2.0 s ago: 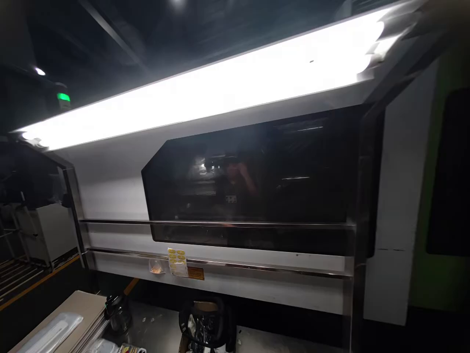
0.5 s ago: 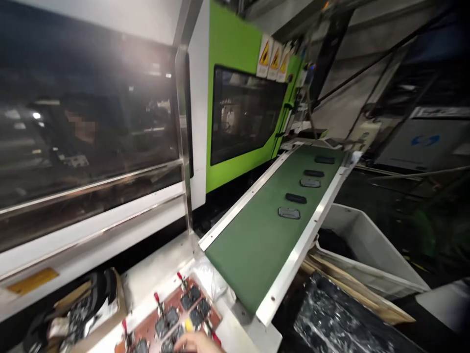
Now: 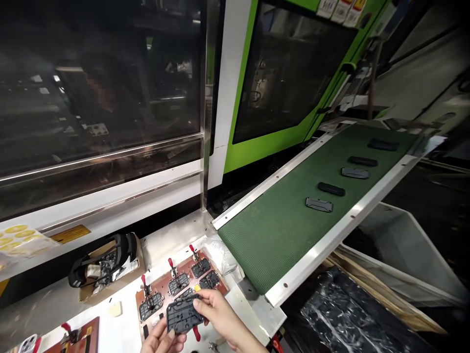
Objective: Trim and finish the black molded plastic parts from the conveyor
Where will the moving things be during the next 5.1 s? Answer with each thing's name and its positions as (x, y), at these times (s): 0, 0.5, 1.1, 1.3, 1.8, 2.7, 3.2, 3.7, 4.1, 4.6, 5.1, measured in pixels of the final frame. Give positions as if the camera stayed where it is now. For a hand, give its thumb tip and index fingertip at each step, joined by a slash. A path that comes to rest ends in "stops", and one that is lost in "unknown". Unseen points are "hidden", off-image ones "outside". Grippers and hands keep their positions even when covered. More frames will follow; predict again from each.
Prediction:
dark gray molded plastic plate: (184, 314) (180, 315) (181, 314) (182, 316) (173, 335) (200, 305) (157, 318) (154, 328) stops
right hand: (193, 300)/(189, 302) (195, 319)/(179, 327) (194, 290)/(189, 292) (192, 295)/(188, 296) (176, 337)/(177, 339) (203, 293)/(208, 301) (164, 308)/(168, 315) (157, 318)/(164, 315) (155, 329)/(164, 342) outside outside

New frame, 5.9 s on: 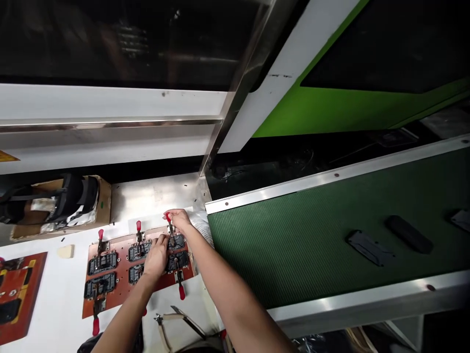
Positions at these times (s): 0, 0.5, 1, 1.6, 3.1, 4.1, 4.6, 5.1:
black molded plastic plate: (175, 242) (155, 263) outside outside outside outside outside (133, 333)
cream-handled cutters: (168, 324) (168, 324) (158, 327) outside outside outside (176, 312) (175, 311)
left hand: (169, 248)/(170, 237) (149, 278)/(151, 264) outside outside outside outside outside outside
right hand: (164, 214)/(165, 215) (189, 310)/(183, 317) (157, 352)/(160, 319) outside outside outside (146, 347)/(152, 340) (130, 338)/(139, 327)

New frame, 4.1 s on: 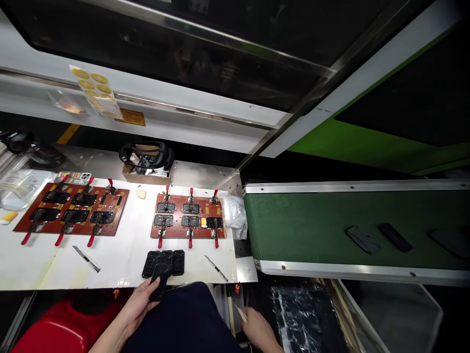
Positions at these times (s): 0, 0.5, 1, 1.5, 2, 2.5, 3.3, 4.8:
black molded plastic plate: (159, 280) (182, 279) (181, 261) (177, 262) (179, 259) stops
dark gray molded plastic plate: (363, 239) (363, 239) (363, 239) (363, 239) (363, 239) (354, 240) (159, 283) (115, 198)
cream-handled cutters: (242, 314) (210, 261) stops
left hand: (162, 277)/(165, 277) (189, 281)/(189, 279) (155, 262)/(147, 260) (159, 263)/(152, 264) unknown
right hand: (240, 316)/(241, 317) (200, 263)/(201, 264) (184, 260)/(187, 258) (180, 262)/(184, 255) (255, 249)/(249, 248) (359, 243)/(369, 243) (175, 306)/(181, 287) unknown

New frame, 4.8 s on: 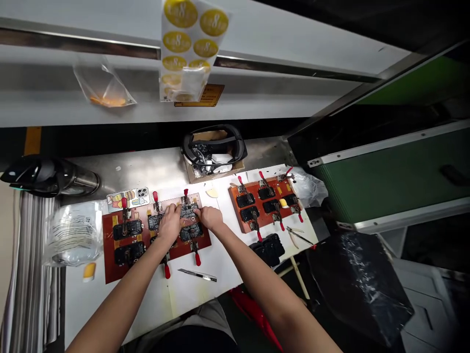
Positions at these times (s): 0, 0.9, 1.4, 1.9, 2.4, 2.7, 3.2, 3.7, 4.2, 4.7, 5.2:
dark molded plastic plate: (156, 222) (156, 222) (162, 220) (150, 235) (176, 313) (160, 345) outside outside outside outside outside
metal utility knife: (198, 275) (198, 275) (198, 275) (198, 275) (198, 275) (198, 275) (198, 275) (195, 284) outside outside outside
left hand: (184, 217)/(182, 205) (168, 218)/(169, 207) (156, 224)/(156, 216) (153, 240)/(149, 234) (179, 342)/(179, 319) outside/(159, 345) outside outside outside outside outside

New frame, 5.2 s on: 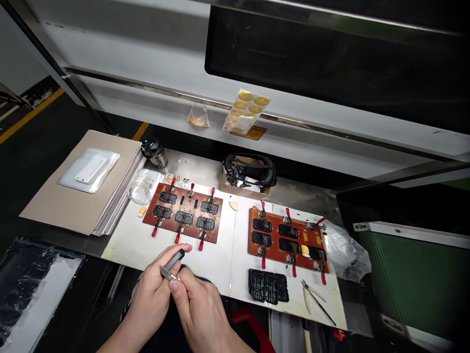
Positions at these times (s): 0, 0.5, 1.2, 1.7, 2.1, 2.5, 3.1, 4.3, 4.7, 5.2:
dark molded plastic plate: (173, 261) (172, 263) (174, 252) (182, 265) (180, 255) (181, 253) (178, 253) (183, 267) (182, 274) (183, 265)
metal utility knife: (171, 276) (178, 271) (209, 250) (205, 262) (176, 268) (175, 266) (174, 265) (210, 247) (219, 245) (204, 253)
left hand: (179, 260)/(185, 243) (177, 261)/(185, 246) (175, 254)/(170, 240) (191, 269)/(199, 263) (184, 258)/(193, 242) (184, 255)/(191, 240) (183, 256)/(190, 238) (190, 253)/(194, 243) (189, 258)/(195, 255) (159, 271)/(171, 254)
right hand: (172, 281)/(173, 292) (181, 274)/(185, 292) (192, 248)/(191, 246) (195, 262)/(191, 257) (180, 272)/(177, 284) (180, 270)/(178, 284) (179, 270)/(176, 284) (196, 244)/(196, 235) (214, 228)/(211, 244) (188, 249)/(195, 262)

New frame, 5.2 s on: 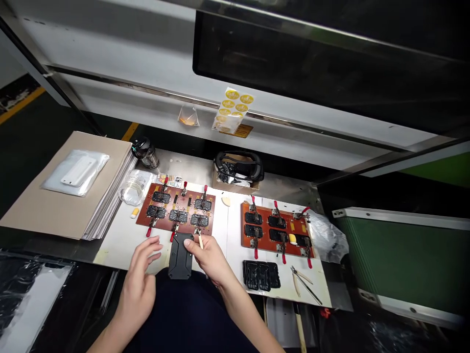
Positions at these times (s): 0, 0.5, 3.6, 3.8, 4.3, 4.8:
dark molded plastic plate: (181, 256) (145, 270) hidden hidden hidden hidden
black molded plastic plate: hidden hidden outside outside (469, 309) (385, 280)
metal utility knife: (201, 242) (224, 257) hidden (313, 260) stops
left hand: (157, 265)/(168, 247) (143, 265)/(145, 259) (384, 319)/(370, 314) (376, 310)/(354, 308) (466, 303)/(431, 286) (386, 276)/(356, 259)
right hand: (185, 240)/(192, 252) (220, 241)/(219, 244) outside outside (466, 298)/(445, 292) (408, 283)/(390, 277)

